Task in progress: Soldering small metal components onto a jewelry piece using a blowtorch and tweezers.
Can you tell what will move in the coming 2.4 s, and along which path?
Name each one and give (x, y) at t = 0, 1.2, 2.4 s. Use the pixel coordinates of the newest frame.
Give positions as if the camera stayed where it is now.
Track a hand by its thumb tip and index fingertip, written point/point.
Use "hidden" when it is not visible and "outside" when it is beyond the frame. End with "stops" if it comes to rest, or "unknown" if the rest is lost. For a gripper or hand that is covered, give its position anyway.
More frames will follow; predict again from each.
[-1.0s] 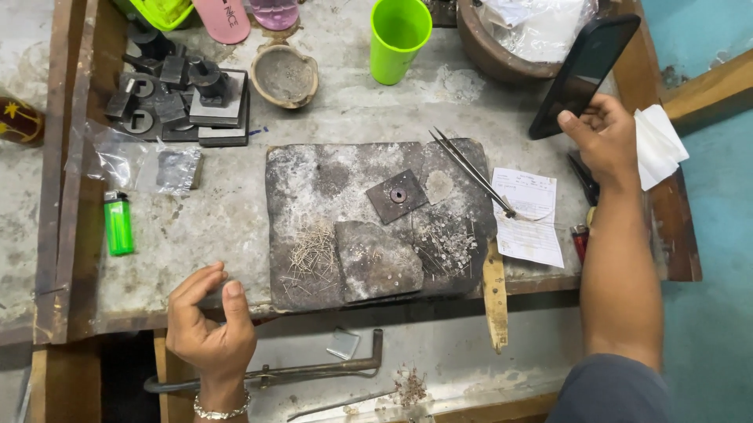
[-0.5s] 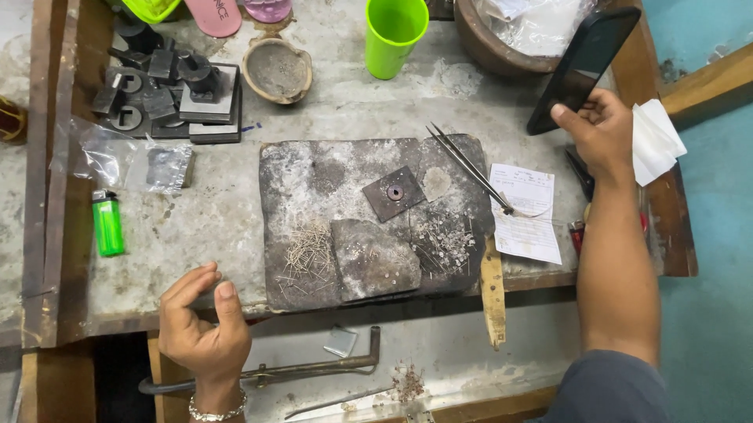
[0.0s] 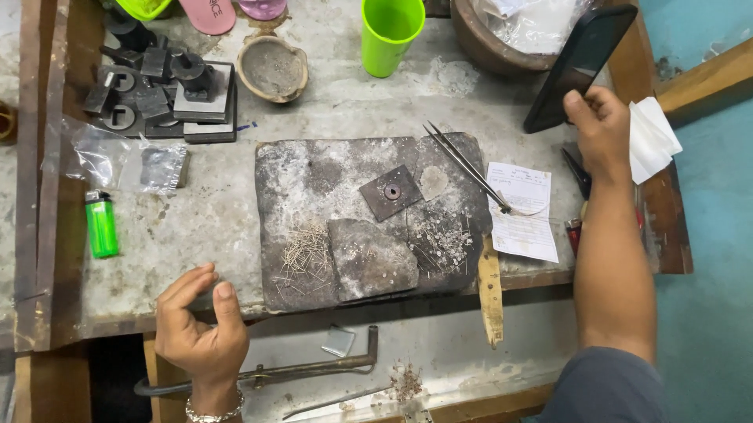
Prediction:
right hand: (569, 94)/(571, 103) (577, 83)/(570, 103) (571, 89)/(591, 74)

